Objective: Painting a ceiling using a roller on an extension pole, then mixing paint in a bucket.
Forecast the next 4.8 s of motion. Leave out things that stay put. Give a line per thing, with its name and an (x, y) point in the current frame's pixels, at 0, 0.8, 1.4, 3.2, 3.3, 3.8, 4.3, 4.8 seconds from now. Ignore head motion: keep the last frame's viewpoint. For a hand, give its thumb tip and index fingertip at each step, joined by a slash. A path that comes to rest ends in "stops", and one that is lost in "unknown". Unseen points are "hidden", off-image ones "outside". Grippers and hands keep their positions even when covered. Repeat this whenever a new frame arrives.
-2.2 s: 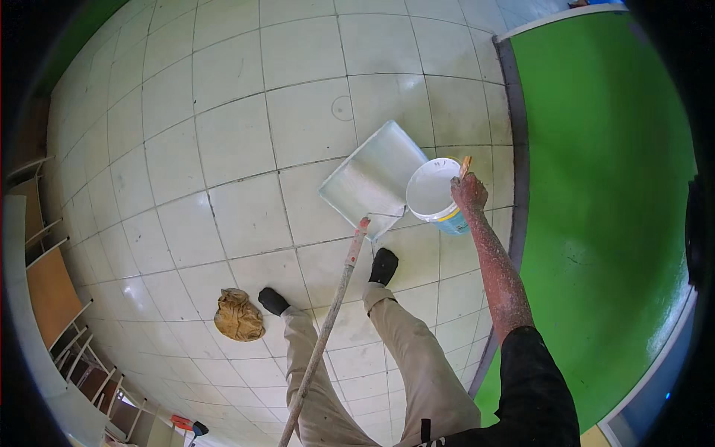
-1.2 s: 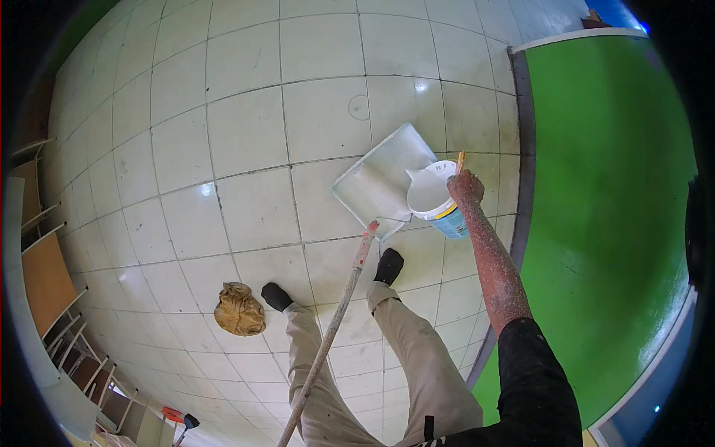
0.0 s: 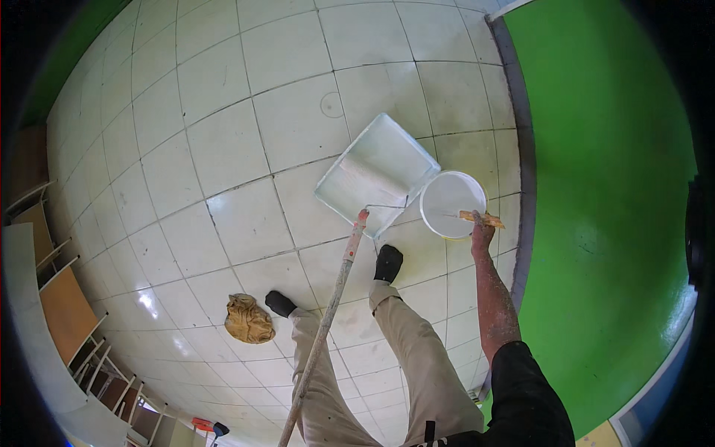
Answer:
paint roller on long wooden pole: (337, 297) (334, 295) (317, 323) (281, 348) (280, 349) (282, 345) (292, 336) (303, 318)
wooden stirring stick: (478, 218) (470, 233) stops
left hand: outside outside outside outside outside outside outside (224, 440)/(224, 440)
right hand: (473, 211)/(477, 215) (452, 234)/(442, 235) (350, 244)/(347, 252) (320, 261)/(320, 268) (317, 263)/(318, 270) (328, 246)/(328, 255) (337, 240)/(336, 250) (353, 218)/(353, 226)

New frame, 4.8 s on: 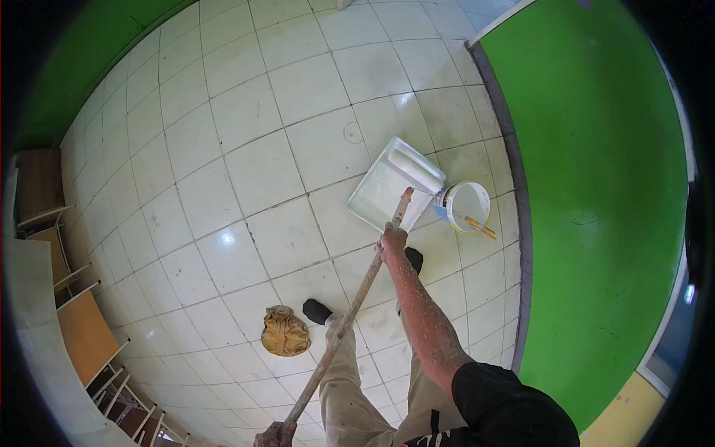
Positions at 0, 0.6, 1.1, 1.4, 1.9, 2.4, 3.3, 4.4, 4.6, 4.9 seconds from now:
paint roller on long wooden pole: (359, 299) (336, 279) (328, 315) (343, 308) (360, 305) (385, 303) (372, 316) hidden hidden hidden
left hand: (288, 426)/(285, 430) (257, 402)/(244, 413) (253, 444)/outside outside outside outside outside (169, 325)/(183, 321) (131, 291)/(152, 291) (56, 246)/(85, 254)
right hand: (386, 222)/(386, 229) (371, 210)/(370, 217) (356, 250)/(356, 259) (376, 235)/(369, 241) (380, 229)/(378, 234) (394, 227)/(397, 232) (378, 250)/(380, 258) unknown

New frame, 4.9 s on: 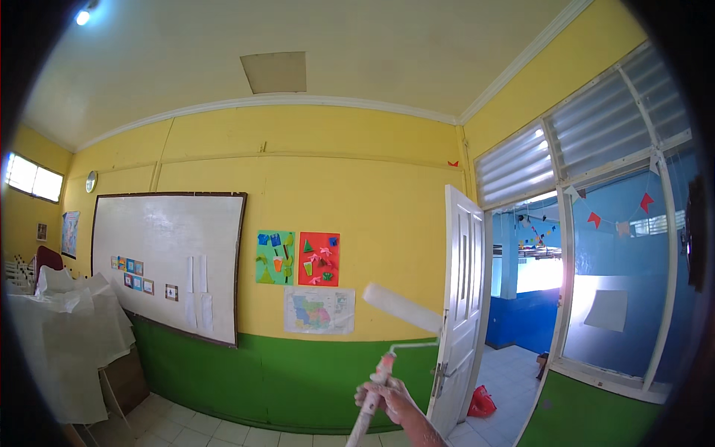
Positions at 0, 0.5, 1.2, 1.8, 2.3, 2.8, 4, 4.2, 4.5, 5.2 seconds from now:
paint roller on long wooden pole: (383, 367) (317, 299) (315, 308) (305, 331) (308, 358) (310, 362) (307, 363) (306, 365) (297, 370) (277, 381)
white panelled door: (461, 313) (461, 313) (461, 313) (450, 320) (443, 377) hidden (460, 392) (463, 385) (466, 381) (479, 363)
left hand: outside (284, 418)/(286, 427) (300, 364)/(302, 380) (307, 369)/(310, 384) (311, 371)/(313, 385) (309, 370)/(312, 385) (306, 366)/(309, 378) (307, 369)/(309, 381) (298, 378)/(300, 392) (286, 411)/(290, 424)
right hand: (369, 386)/(367, 384) (344, 408)/(335, 405) (407, 383)/(421, 372) (424, 332)/(444, 319) (443, 329)/(462, 313) unknown

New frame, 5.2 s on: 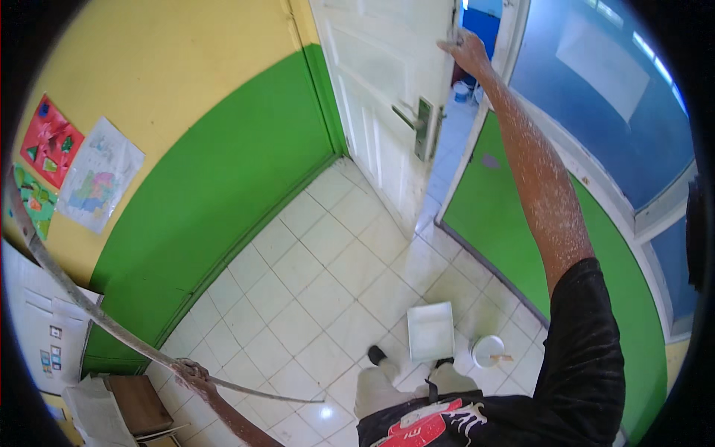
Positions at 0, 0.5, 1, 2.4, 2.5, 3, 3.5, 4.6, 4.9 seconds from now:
paint roller on long wooden pole: (125, 337) (97, 260) (120, 210) (129, 261) (120, 242) (82, 249) (61, 253) hidden hidden
white panelled door: (389, 101) (386, 22) outside (359, 31) (358, 20) outside outside stops
left hand: (167, 365)/(187, 366) (194, 357)/(210, 360) (216, 338)/(229, 340) (234, 379)/(247, 385) (237, 372)/(249, 375) (232, 364)/(238, 365) (182, 350)/(201, 349) (232, 399)/(231, 379) (227, 446)/(224, 428)
right hand: (439, 41)/(449, 33) (451, 54)/(458, 44) (445, 56)/(453, 41) (446, 66)/(452, 52) (441, 68)/(448, 55) (437, 64)/(444, 52) (302, 295)/(294, 288) unknown

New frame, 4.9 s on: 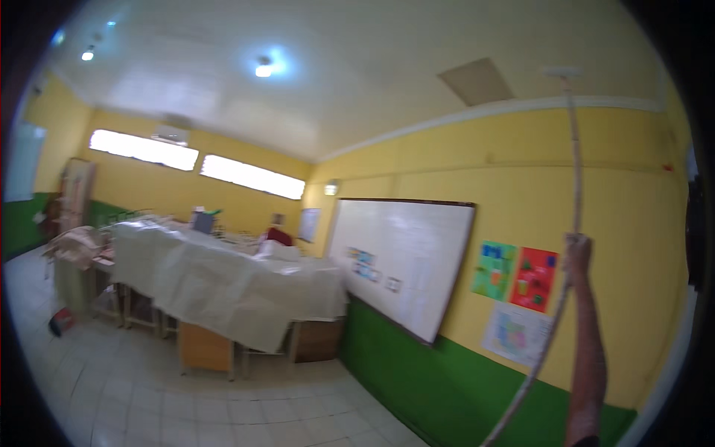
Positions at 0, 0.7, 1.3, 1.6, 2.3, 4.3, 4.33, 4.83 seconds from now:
paint roller on long wooden pole: (575, 240) (542, 258) (527, 247) (523, 238) (523, 236) (515, 259) (515, 259) (506, 267)
left hand: outside outside (455, 398)/(454, 408) (447, 387)/(447, 397) outside (440, 441)/(440, 437) (441, 434)/(442, 432) (470, 368)/(469, 372)
right hand: (557, 233)/(557, 242) (538, 260)/(538, 251) (535, 203)/(533, 205) (532, 187)/(531, 190) (526, 152)/(523, 156) (527, 188)/(525, 188) (527, 190)/(525, 189) (520, 216)/(516, 214)

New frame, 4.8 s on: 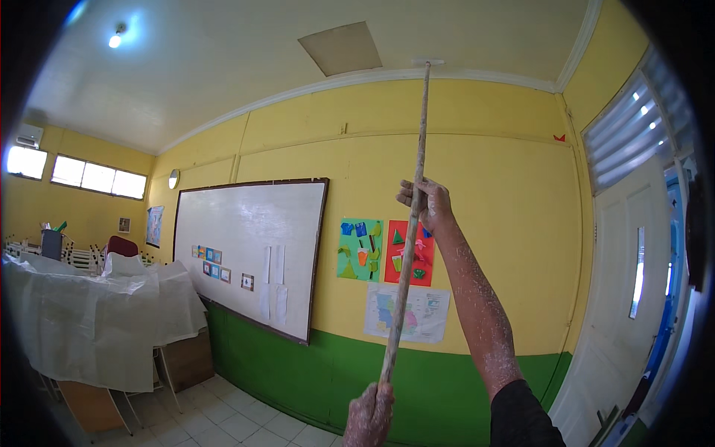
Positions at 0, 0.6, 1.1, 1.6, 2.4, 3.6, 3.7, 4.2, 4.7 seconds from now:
paint roller on long wooden pole: (410, 246) (409, 244) (392, 208) outside hidden hidden hidden hidden (267, 224)
left hand: (391, 393)/(390, 393) (382, 430)/(386, 427) outside unknown
right hand: (418, 179)/(411, 177) (411, 198)/(403, 200) (362, 222)/(337, 226) unknown

